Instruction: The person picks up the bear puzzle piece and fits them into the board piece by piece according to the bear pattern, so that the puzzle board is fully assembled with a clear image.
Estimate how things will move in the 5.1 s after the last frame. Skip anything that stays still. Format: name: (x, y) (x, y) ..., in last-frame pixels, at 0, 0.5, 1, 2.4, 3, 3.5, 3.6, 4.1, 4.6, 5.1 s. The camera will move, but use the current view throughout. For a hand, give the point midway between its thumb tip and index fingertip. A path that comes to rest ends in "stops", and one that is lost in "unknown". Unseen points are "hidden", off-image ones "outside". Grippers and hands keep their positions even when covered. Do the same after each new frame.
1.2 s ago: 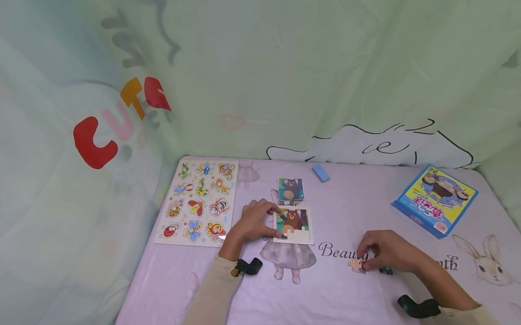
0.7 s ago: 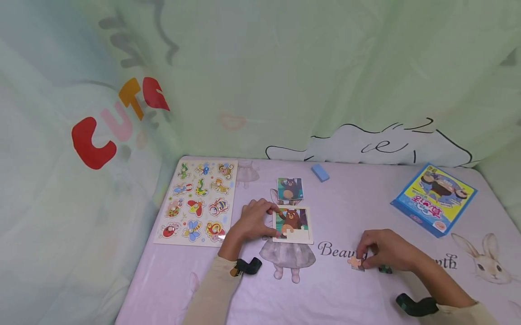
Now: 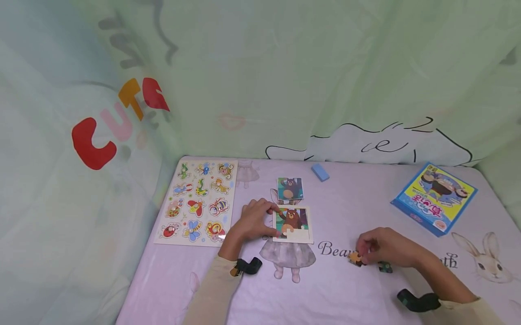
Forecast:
orange and brown puzzle piece: (356, 258) (349, 246) (333, 240) (293, 229) stops
right hand: (370, 257) (361, 245) (344, 239) (312, 225) (308, 229) (308, 230) (308, 231) (308, 230) (308, 230) (308, 225)

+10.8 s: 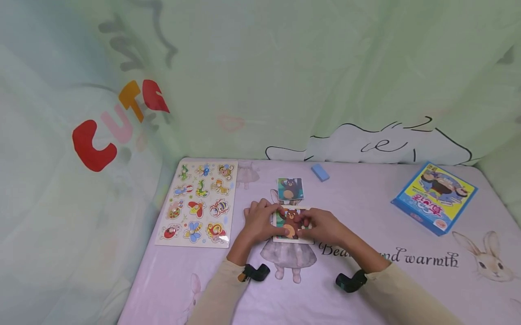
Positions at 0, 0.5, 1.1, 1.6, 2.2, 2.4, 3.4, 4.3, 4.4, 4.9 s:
green corner puzzle piece: (386, 262) (386, 262) (386, 262) (386, 262) (387, 265) (386, 265) (381, 256) stops
right hand: (310, 228) (324, 235) (359, 243) (380, 253) (386, 256) stops

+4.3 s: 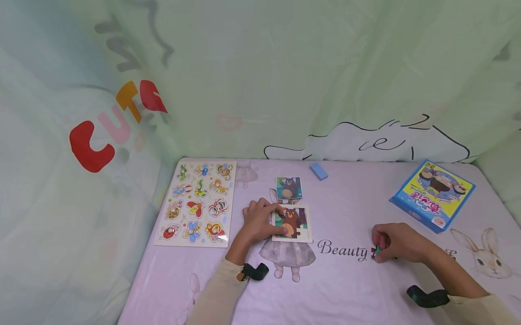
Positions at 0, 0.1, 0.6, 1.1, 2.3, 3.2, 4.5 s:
green corner puzzle piece: (377, 252) (377, 252) (376, 252) (369, 251) (317, 233) (304, 230) (303, 231)
right hand: (384, 252) (385, 252) (384, 253) (378, 247) (330, 229) (316, 226) (315, 227)

